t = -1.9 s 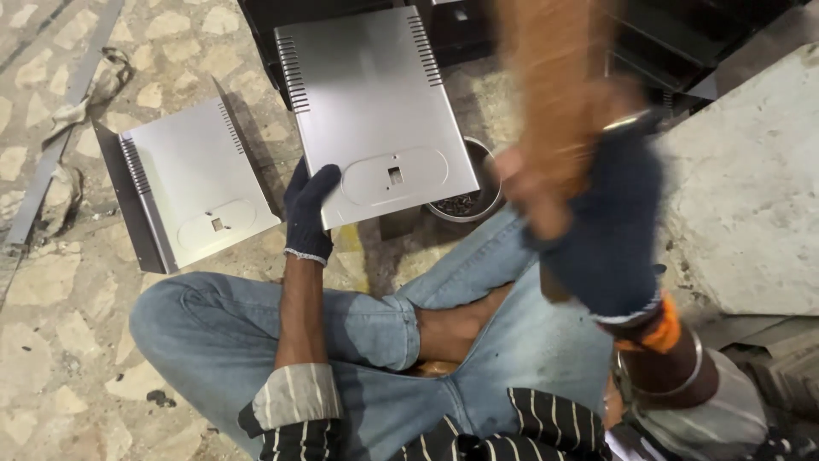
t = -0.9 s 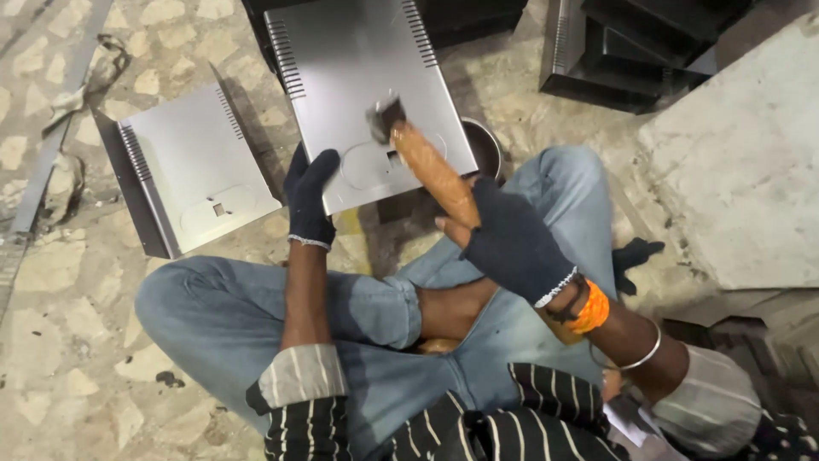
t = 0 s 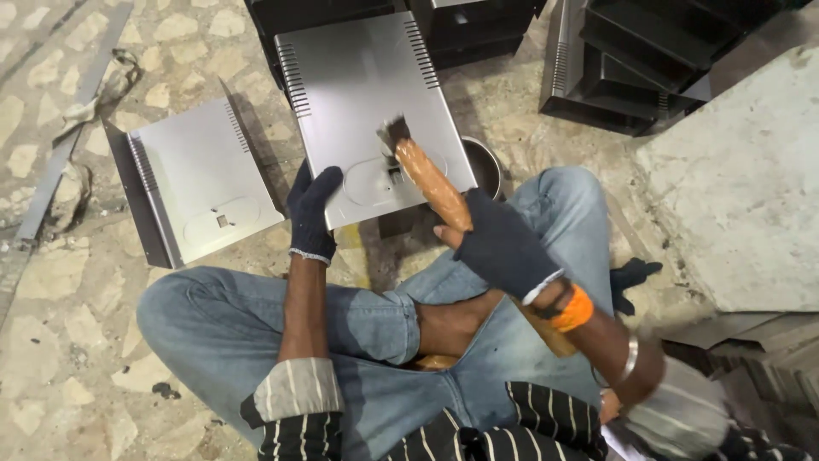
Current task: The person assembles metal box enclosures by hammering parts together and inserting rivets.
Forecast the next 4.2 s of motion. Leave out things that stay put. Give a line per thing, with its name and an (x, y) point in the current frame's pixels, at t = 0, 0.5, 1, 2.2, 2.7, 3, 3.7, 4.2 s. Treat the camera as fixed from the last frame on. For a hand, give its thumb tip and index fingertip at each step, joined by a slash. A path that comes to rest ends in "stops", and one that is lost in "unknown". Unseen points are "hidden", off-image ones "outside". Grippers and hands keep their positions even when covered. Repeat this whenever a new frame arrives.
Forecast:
wooden-handled hammer: (453, 211) (471, 181) (482, 111) (464, 126) stops
vented sheet-metal enclosure cover: (371, 115) (373, 115) (375, 120) (232, 131) (181, 160) (191, 152) (188, 165) (182, 156)
left hand: (335, 173)/(325, 149) (337, 173)/(326, 150) (334, 176)/(327, 155) (257, 216)/(232, 186) (163, 212)/(158, 212) (190, 199)/(186, 196) (176, 215)/(182, 206) (287, 179)/(243, 133)
right hand: (438, 231)/(461, 215) (456, 201)/(479, 186) (467, 122)/(488, 110) (349, 151)/(333, 144) (247, 163)/(259, 153) (259, 160)/(272, 153) (260, 195)/(266, 179) (364, 130)/(373, 87)

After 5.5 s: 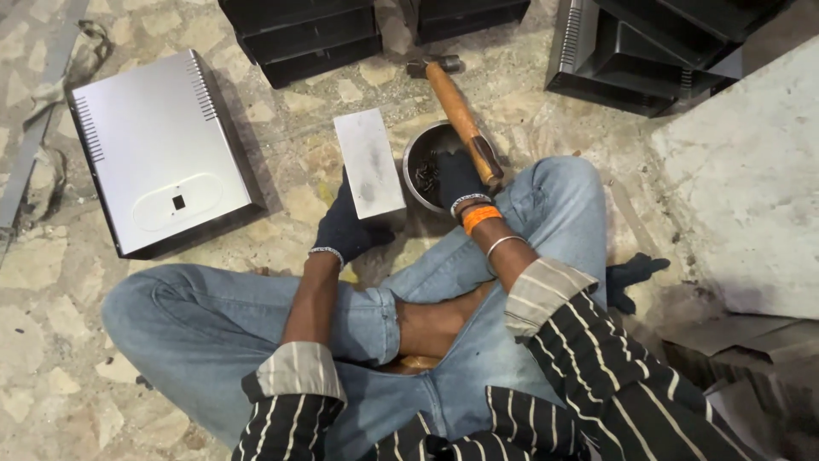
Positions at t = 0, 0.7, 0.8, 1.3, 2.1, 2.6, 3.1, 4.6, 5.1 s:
vented sheet-metal enclosure cover: outside outside outside outside outside outside outside outside (381, 77)
left hand: (394, 238)/(358, 169) (397, 228)/(344, 153) (394, 227)/(339, 152) (319, 179)/(317, 164) (328, 173)/(329, 164) (334, 173)/(333, 162) (355, 86)/(356, 74) (539, 114)/(534, 107) (315, 167)/(323, 160)
right hand: (447, 175)/(440, 160) (413, 157)/(419, 155) (417, 157)/(419, 155) (373, 207)/(361, 202) (387, 162)/(386, 156) (377, 166)/(365, 140) (449, 110)/(452, 102) (593, 94)/(565, 101) (499, 166)/(502, 113)

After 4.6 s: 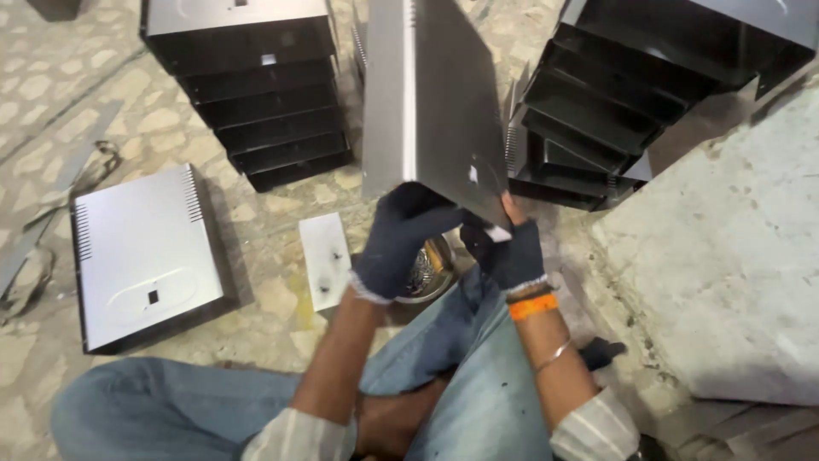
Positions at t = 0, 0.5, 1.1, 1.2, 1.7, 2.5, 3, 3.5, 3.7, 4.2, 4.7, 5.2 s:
wooden-handled hammer: (434, 254) (434, 254) (434, 254) (434, 254) (434, 254) (434, 254) (434, 254) (434, 254) (434, 254) (434, 254) (412, 209) (419, 196)
vented sheet-metal enclosure cover: (420, 102) (307, 193) (300, 213) (296, 208) (292, 203) (296, 205) (300, 204) stops
left hand: (448, 211)/(446, 205) (256, 257)/(267, 249) (259, 260)/(265, 249) (260, 260)/(265, 245) (256, 261)/(262, 246) (262, 263)/(266, 248) (264, 262)/(266, 247) stops
right hand: (501, 192)/(481, 198) (411, 255)/(416, 211) (377, 262)/(390, 229) (373, 265)/(389, 228) (367, 266)/(381, 225) (375, 263)/(390, 226) (377, 264)/(394, 227) (374, 263)/(392, 226) (378, 263)/(394, 228) (378, 262)/(396, 226) (421, 221)/(431, 203) (420, 273)/(430, 235)

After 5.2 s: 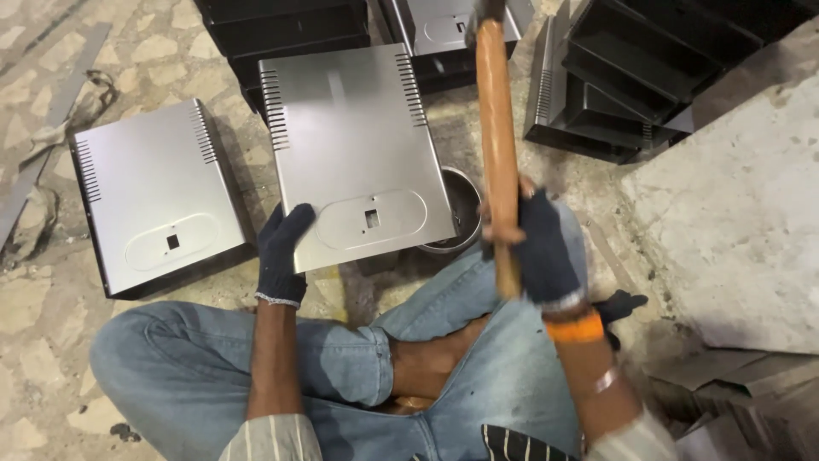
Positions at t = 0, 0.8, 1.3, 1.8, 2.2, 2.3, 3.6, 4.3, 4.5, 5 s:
wooden-handled hammer: (498, 143) (441, 248) (438, 260) (428, 261) (432, 292) (431, 276) (491, 184) (465, 149) (449, 164) (440, 168)
left hand: (305, 211)/(305, 198) (306, 210)/(306, 194) (307, 211)/(306, 197) (307, 207)/(307, 191) (312, 211)/(312, 196) (311, 212)/(310, 197) (313, 216)/(312, 200) (312, 220)/(313, 206) (307, 222)/(307, 209) (296, 225)/(300, 215)
right hand: (482, 230)/(493, 189) (422, 275)/(440, 245) (418, 274)/(436, 245) (409, 286)/(439, 247) (426, 303)/(438, 288) (421, 290)/(448, 264) (448, 229)/(479, 194) (463, 165)/(477, 150) (451, 184)/(459, 173) (415, 189)/(427, 171)

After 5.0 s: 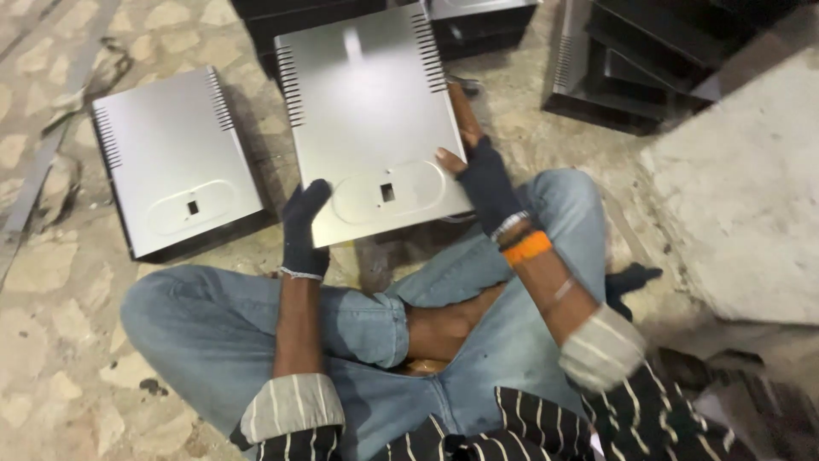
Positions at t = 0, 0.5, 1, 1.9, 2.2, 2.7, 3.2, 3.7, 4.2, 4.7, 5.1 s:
vented sheet-metal enclosure cover: (371, 123) (210, 106) (162, 156) (154, 172) (159, 165) stops
left hand: (320, 190)/(323, 181) (220, 192)/(239, 182) (31, 212)/(67, 202) (83, 204)/(37, 191) (320, 218)/(300, 160) (392, 244)/(352, 172) (393, 241)/(350, 167) (396, 240)/(346, 162) (389, 230)/(344, 166) (387, 232)/(349, 166) (357, 236)/(341, 173)
right hand: (439, 152)/(451, 135) (198, 165)/(200, 127) (70, 200)/(77, 164) (228, 129)/(232, 114) (415, 140)/(412, 148) (430, 187)/(425, 175) (432, 184)/(431, 184) (428, 174)/(425, 169) (369, 207)/(372, 203) (362, 217)/(369, 207) (406, 182)/(397, 170)

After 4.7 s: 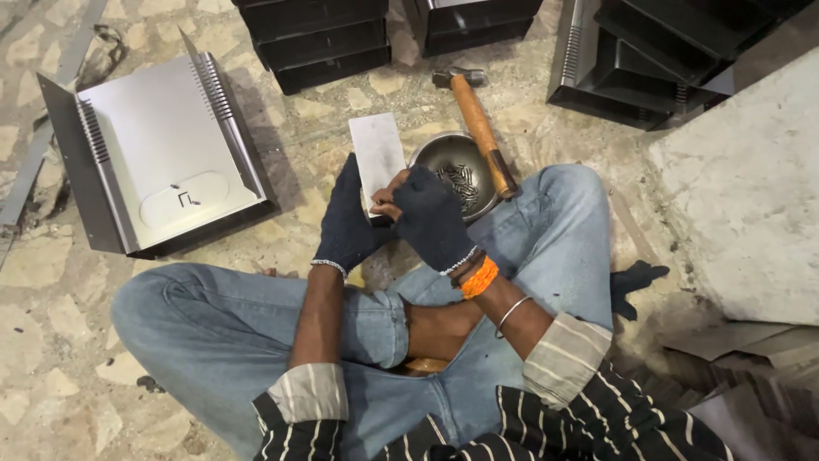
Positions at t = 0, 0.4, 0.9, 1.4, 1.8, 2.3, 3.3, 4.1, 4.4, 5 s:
vented sheet-metal enclosure cover: (471, 3) (471, 3) (471, 3) (471, 3) outside outside (416, 115) (378, 113) (373, 113) (371, 116)
left hand: (398, 224)/(360, 156) (367, 228)/(352, 163) (345, 190)/(337, 158) (341, 184)/(331, 156) (342, 182)/(332, 157) (333, 159)/(315, 135) (289, 214)/(301, 207) (325, 182)/(330, 175) (325, 187)/(325, 172) (322, 189)/(324, 174)
right hand: (375, 208)/(382, 197) (421, 171)/(412, 159) (403, 172)/(382, 145) (430, 26)/(450, 24) outside (471, 18)/(477, 16) (579, 210)/(546, 126) (455, 180)/(461, 146) (448, 183)/(459, 141) (446, 184)/(460, 141)

